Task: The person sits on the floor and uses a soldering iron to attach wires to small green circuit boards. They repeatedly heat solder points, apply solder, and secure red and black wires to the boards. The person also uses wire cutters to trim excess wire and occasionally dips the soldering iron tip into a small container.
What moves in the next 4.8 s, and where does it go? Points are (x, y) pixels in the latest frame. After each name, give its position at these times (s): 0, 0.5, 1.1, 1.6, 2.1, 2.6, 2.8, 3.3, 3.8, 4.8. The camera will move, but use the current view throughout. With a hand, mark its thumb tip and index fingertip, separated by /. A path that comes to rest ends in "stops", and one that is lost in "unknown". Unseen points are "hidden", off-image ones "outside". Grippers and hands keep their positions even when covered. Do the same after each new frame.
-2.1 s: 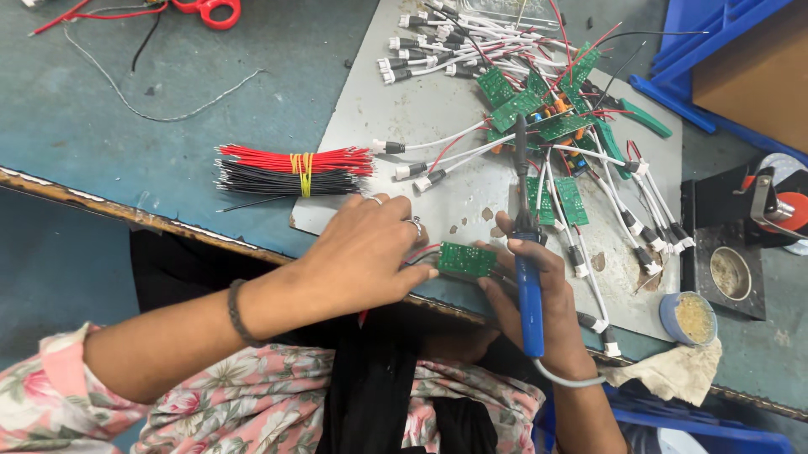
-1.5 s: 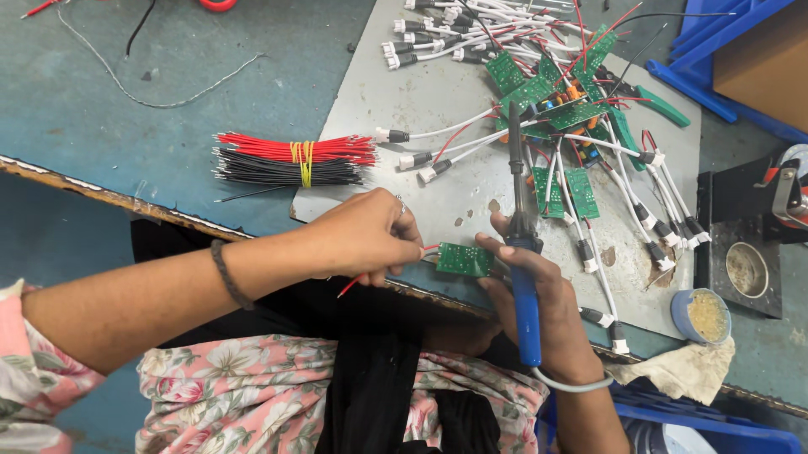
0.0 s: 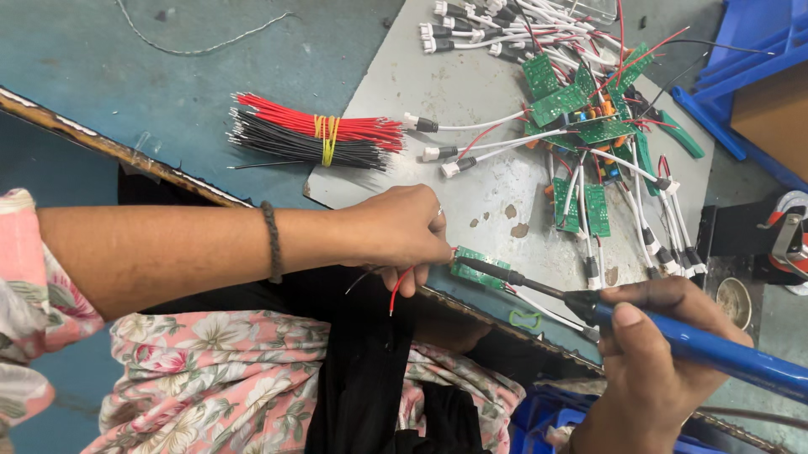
blue-handled soldering iron: (609, 313) (607, 310) (605, 308) (625, 312) (626, 317) (619, 311) (620, 310) (609, 306) (606, 306) (616, 310)
right hand: (627, 311)/(617, 303) (627, 309)/(617, 302) (623, 303)/(616, 295) (647, 308)/(639, 304) (652, 319)/(647, 311) (642, 311)/(632, 299) (638, 305)/(630, 297) (624, 302)/(616, 293) (622, 303)/(619, 287) (638, 307)/(627, 298)

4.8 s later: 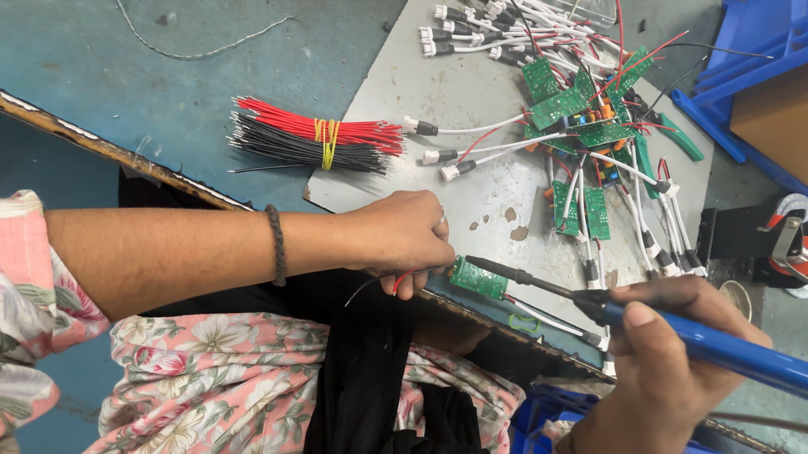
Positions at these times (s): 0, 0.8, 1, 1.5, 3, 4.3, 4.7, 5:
right hand: (638, 309)/(628, 300) (624, 312)/(616, 300) (624, 311)/(620, 296) (626, 311)/(622, 299) (647, 319)/(633, 309) (659, 303)/(656, 292) (657, 314)/(655, 307) (656, 325)/(643, 322)

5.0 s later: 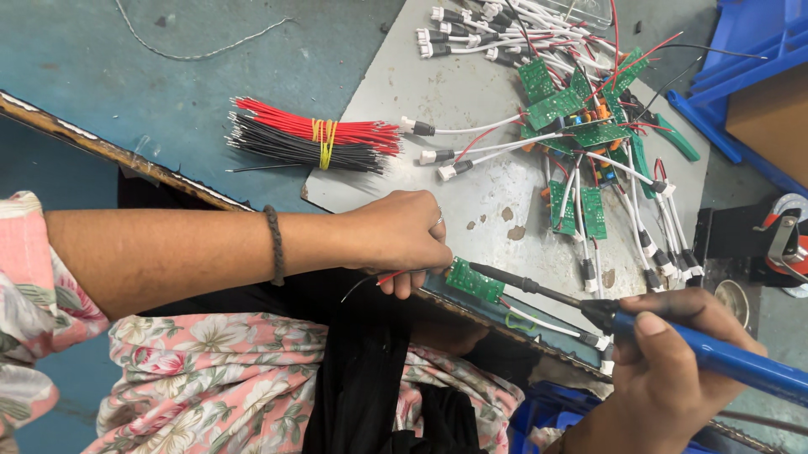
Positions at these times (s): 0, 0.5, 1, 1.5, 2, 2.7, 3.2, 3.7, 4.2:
blue-handled soldering iron: (624, 320) (620, 322) (618, 322) (609, 316) (601, 312) (605, 316) (610, 318) (641, 332) (706, 342)
left hand: (437, 264)/(426, 271) (442, 245)/(430, 266) (446, 254)/(424, 263) (444, 256)/(429, 264) (440, 256)/(429, 264) (442, 258)/(429, 266) (442, 258)/(426, 264) (440, 240)/(426, 263) (449, 256)/(421, 257)
right hand: (655, 323)/(642, 320) (648, 323)/(630, 317) (643, 323)/(629, 316) (627, 317)/(617, 307) (616, 311)/(607, 300) (624, 315)/(617, 302) (637, 320)/(625, 307) (680, 338)/(684, 333) (746, 389)/(717, 348)

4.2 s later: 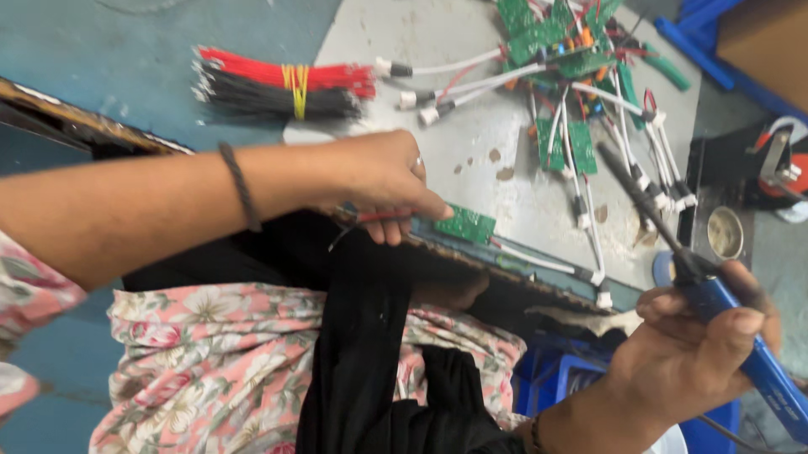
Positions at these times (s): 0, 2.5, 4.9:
green circuit board with red and black wires and white cable: (465, 224) (160, 113) hidden
left hand: (438, 214)/(409, 218) (16, 153)/(70, 178) (173, 36)/(162, 42)

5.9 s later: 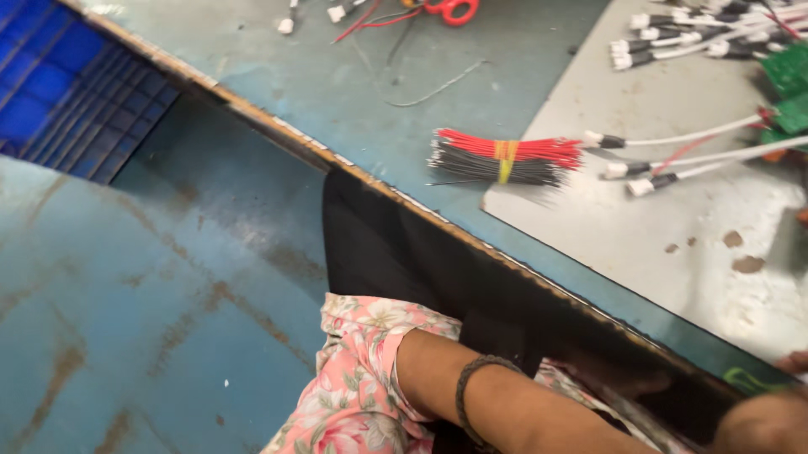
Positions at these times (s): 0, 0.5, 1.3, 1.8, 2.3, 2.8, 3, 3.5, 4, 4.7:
green circuit board with red wire and white cable: hidden hidden hidden outside (702, 296) (685, 320) (687, 318) (699, 335) stops
left hand: (499, 187)/(496, 178) (595, 238)/(601, 221) (763, 163)/(762, 141) outside (630, 273)/(621, 270) (608, 299)/(610, 292) (617, 296)/(624, 291) (643, 308)/(618, 315) (637, 306)/(615, 312) (650, 303)/(639, 314)
right hand: outside/(804, 368) outside outside outside outside outside outside outside outside outside

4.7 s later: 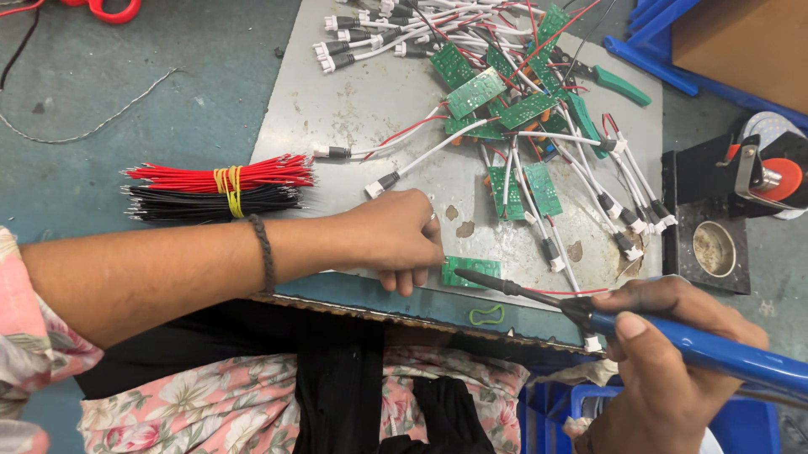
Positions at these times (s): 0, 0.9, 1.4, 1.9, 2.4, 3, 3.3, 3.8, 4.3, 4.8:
blue-handled soldering iron: (606, 319) (599, 313) (596, 312) (606, 312) (608, 314) (649, 317) (707, 316) (575, 304) (527, 306) (546, 304)
green circuit board with red wire and white cable: (471, 272) (473, 276) (473, 278) (470, 276) (472, 276) (473, 275) (462, 271) (444, 256) (449, 263) (437, 299)
left hand: (432, 259)/(426, 269) (434, 267)/(432, 273) (434, 266)/(431, 272) (434, 265)/(431, 271) (438, 266)/(431, 273) (436, 265)/(431, 271) (433, 256)/(431, 266) (419, 295)/(424, 294) (424, 317)/(452, 302) (386, 283)/(389, 259)
right hand: (629, 326)/(615, 306) (624, 315)/(611, 296) (619, 311)/(608, 294) (629, 314)/(621, 294) (632, 318)/(621, 294) (690, 326)/(690, 316) (769, 361)/(748, 340) (547, 336)/(566, 302) (465, 324)/(512, 305) (484, 325)/(532, 317)

